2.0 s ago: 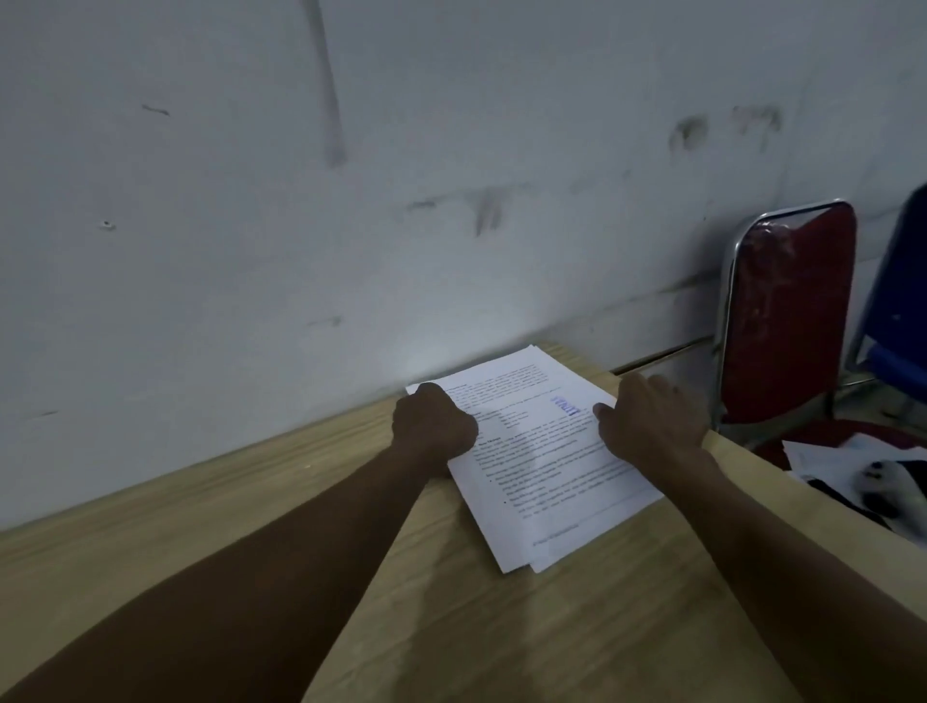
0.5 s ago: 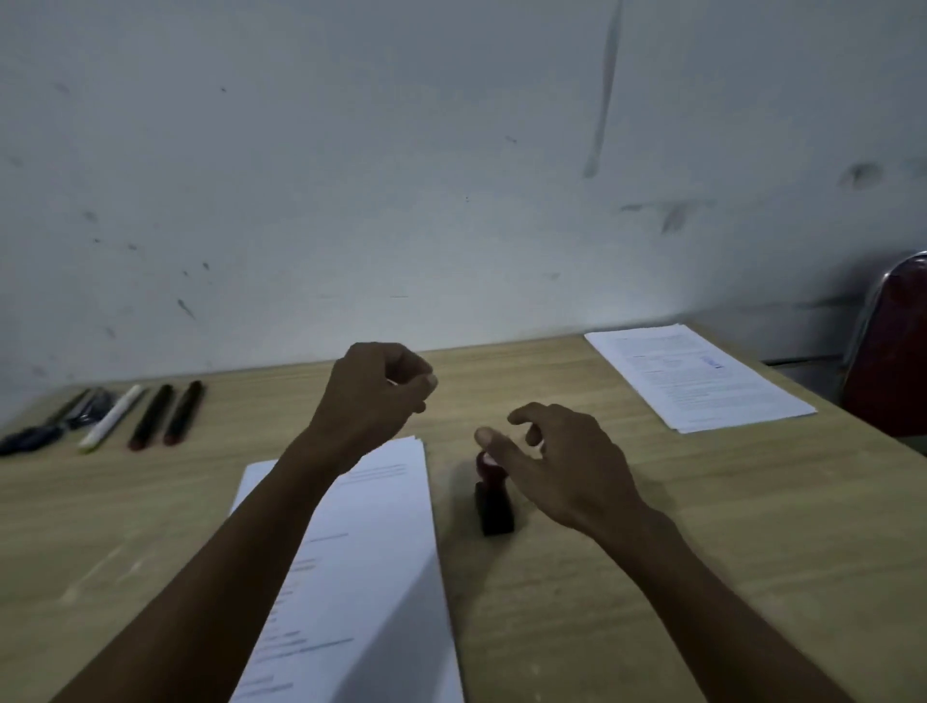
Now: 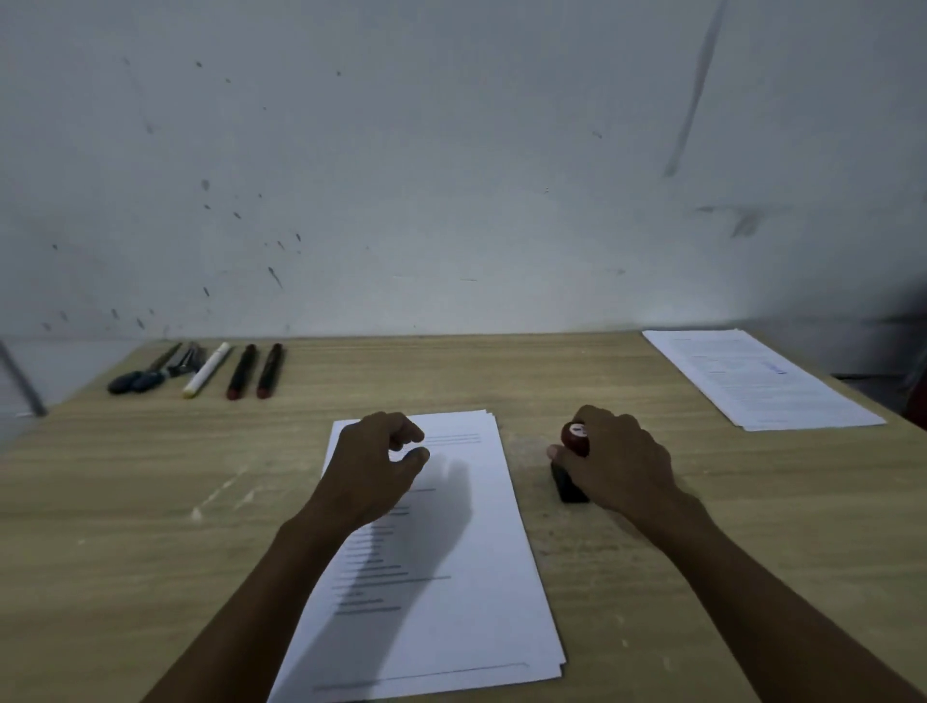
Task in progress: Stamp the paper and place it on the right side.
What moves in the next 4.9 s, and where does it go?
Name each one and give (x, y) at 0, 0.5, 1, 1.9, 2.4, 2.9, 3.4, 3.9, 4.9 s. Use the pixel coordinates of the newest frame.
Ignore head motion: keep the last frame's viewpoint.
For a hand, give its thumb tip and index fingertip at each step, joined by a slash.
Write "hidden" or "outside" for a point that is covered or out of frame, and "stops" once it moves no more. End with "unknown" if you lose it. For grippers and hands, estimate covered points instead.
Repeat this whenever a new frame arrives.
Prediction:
red-handled rubber stamp: (574, 459) (486, 464) (457, 497) (455, 488) (468, 498) (588, 450) (570, 459) stops
left hand: (422, 452)/(421, 439) (432, 525)/(432, 474) (434, 523)/(428, 473) (428, 523)/(425, 474) (435, 522)/(426, 476) (436, 481)/(427, 438) (423, 474)/(415, 435) (412, 482)/(403, 445) (343, 505)/(316, 504)
right hand: (548, 441)/(576, 432) (481, 447)/(486, 443) (450, 476)/(462, 475) (450, 476)/(464, 471) (460, 475)/(470, 474) (575, 436)/(588, 428) (560, 445)/(576, 435) (544, 459)/(587, 410) (509, 515)/(520, 531)

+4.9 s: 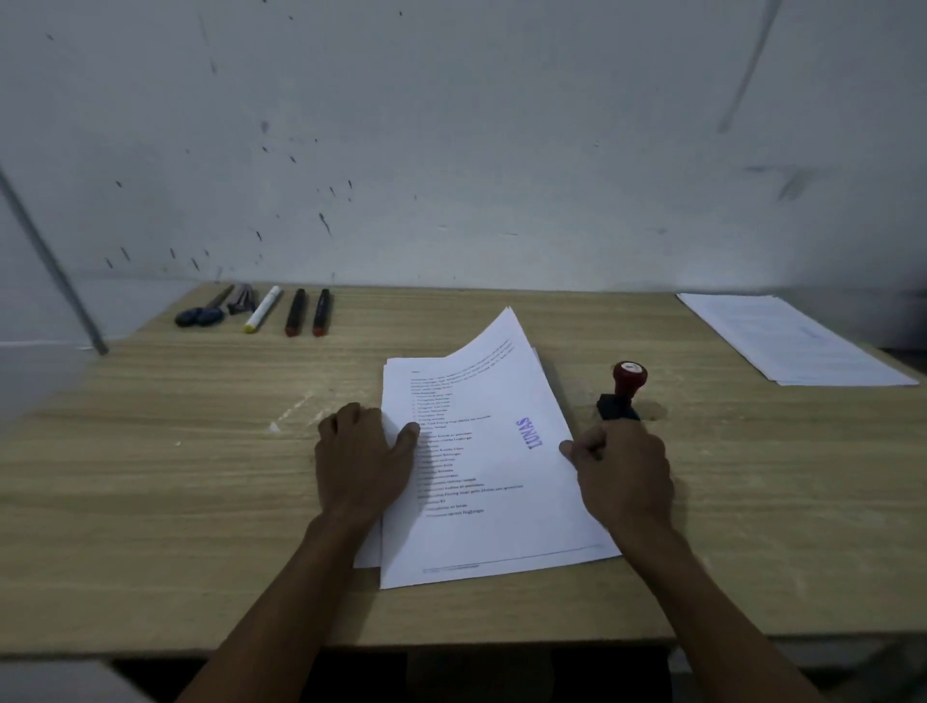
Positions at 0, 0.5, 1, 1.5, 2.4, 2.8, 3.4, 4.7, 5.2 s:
red-handled rubber stamp: (623, 396) (623, 396) (623, 396) (623, 396) (623, 396) (623, 396) (623, 396) (623, 396) (613, 367)
paper sheet with a numbered list: (481, 457) (498, 463) (477, 420) (520, 327) (769, 346) (785, 337) (777, 348) (787, 337) (787, 337)
left hand: (410, 422)/(382, 424) (399, 411)/(378, 419) (398, 394)/(400, 395) (432, 286)/(417, 295) (698, 295)/(692, 298) (721, 307)/(717, 306) (717, 320)/(719, 317) (543, 326)/(540, 326) (494, 414)/(480, 387)
right hand: (563, 438)/(573, 451) (581, 428)/(583, 430) (586, 393)/(578, 402) (611, 337)/(608, 354) (850, 333)/(868, 338) (868, 334)/(880, 340) (847, 340)/(863, 344) (597, 371)/(631, 352) (600, 348)/(620, 344)

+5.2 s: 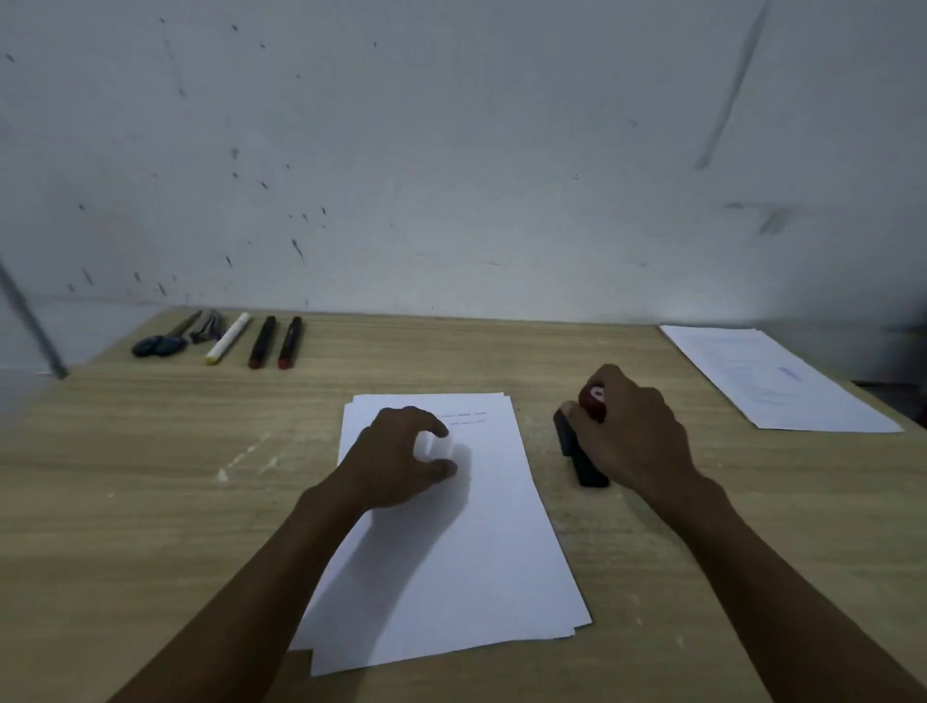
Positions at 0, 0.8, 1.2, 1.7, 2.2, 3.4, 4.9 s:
red-handled rubber stamp: (582, 419) (493, 468) (489, 469) (488, 464) (492, 475) (590, 445) (602, 443)
mostly blank paper sheet with a few lines: (442, 512) (442, 512) (442, 512) (442, 512) (442, 512) (442, 512) (450, 448)
left hand: (457, 467)/(444, 435) (451, 490)/(449, 451) (453, 490)/(448, 450) (452, 489)/(447, 450) (455, 490)/(446, 456) (447, 446)/(443, 414) (346, 413)/(338, 422)
right hand: (568, 399)/(589, 395) (480, 444)/(495, 439) (482, 447)/(499, 442) (485, 449)/(501, 435) (482, 449)/(499, 445) (569, 434)/(598, 399) (547, 454)/(549, 487)

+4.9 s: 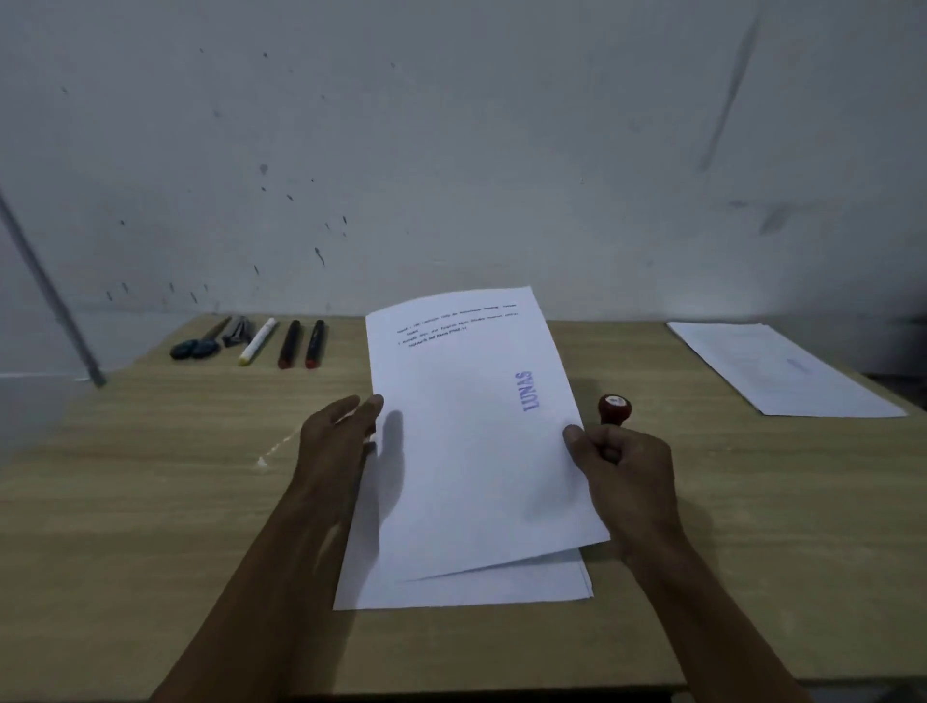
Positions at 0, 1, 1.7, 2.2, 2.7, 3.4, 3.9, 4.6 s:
red-handled rubber stamp: (613, 420) (613, 420) (613, 420) (613, 420) (613, 420) (613, 420) (615, 422) (533, 434)
mostly blank paper sheet with a few lines: (475, 428) (697, 339) (753, 384) (750, 387) (761, 377) (777, 366) stops
left hand: (381, 394)/(372, 405) (645, 266)/(631, 274) (714, 337)/(703, 328) (724, 347)/(703, 339) (738, 342)/(724, 339) (628, 322)/(616, 320) (501, 388)/(495, 386) (477, 455)/(472, 441)
right hand: (567, 427)/(569, 458) (784, 330)/(794, 341) (832, 364)/(849, 372) (828, 364)/(849, 368) (813, 357)/(832, 353) (649, 360)/(648, 366) (591, 406)/(615, 402) (525, 419)/(538, 415)

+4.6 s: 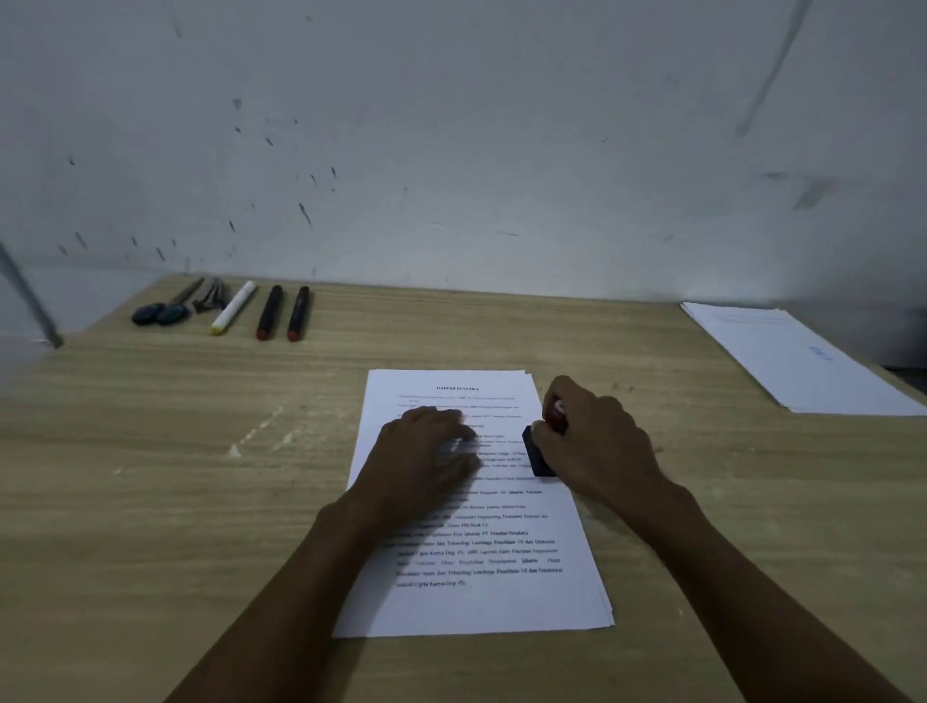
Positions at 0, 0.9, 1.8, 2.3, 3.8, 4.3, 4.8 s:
red-handled rubber stamp: (546, 438) (528, 449) (530, 453) (640, 429) stops
paper sheet with a titled bibliography: (463, 486) (463, 486) (463, 486) (463, 486) (463, 486) (466, 475) (475, 466)
left hand: (480, 458)/(473, 438) (474, 456)/(471, 435) (475, 459)/(468, 437) (479, 456)/(472, 429) (416, 451)/(373, 440) (409, 456)/(373, 462) (401, 446)/(370, 446)
right hand: (536, 419)/(552, 416) (526, 424)/(545, 423) (526, 431)/(543, 424) (621, 412)/(637, 410) (529, 479)/(569, 491) (544, 470)/(552, 475) (570, 454)/(567, 451)

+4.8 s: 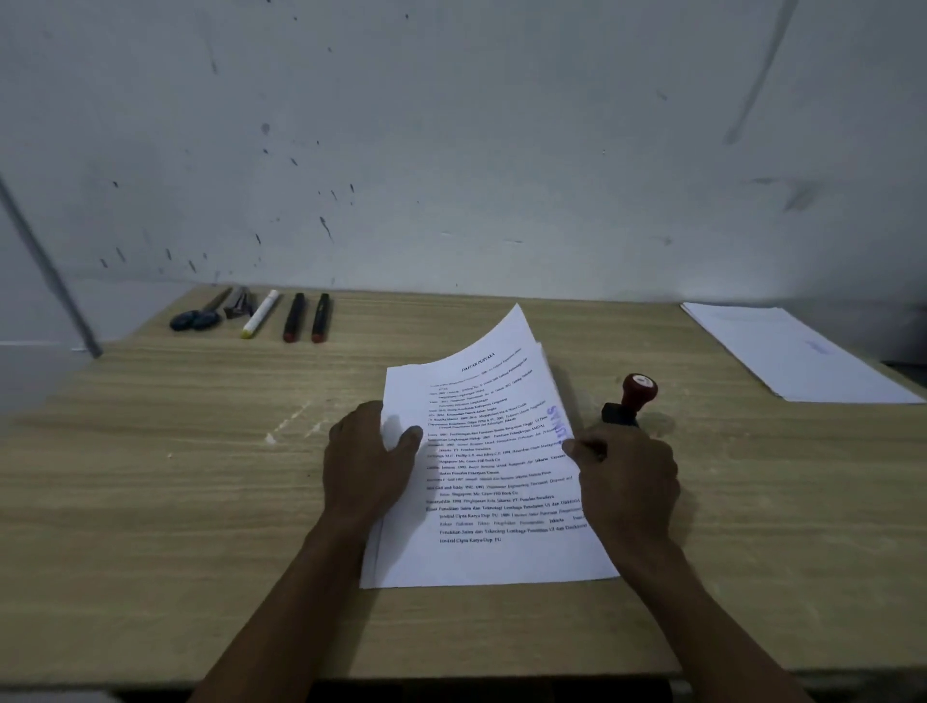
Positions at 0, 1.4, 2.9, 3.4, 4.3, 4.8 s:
paper sheet with a titled bibliography: (487, 455) (635, 293) (775, 360) (783, 355) (801, 351) (801, 351)
left hand: (420, 430)/(391, 432) (552, 235)/(539, 260) (739, 329)/(720, 319) (760, 333)/(745, 329) (637, 306)/(629, 307) (517, 368)/(513, 366)
right hand: (574, 435)/(572, 433) (721, 269)/(731, 286) (840, 343)/(860, 344) (835, 342)/(851, 340) (645, 358)/(663, 349) (612, 383)/(635, 382)

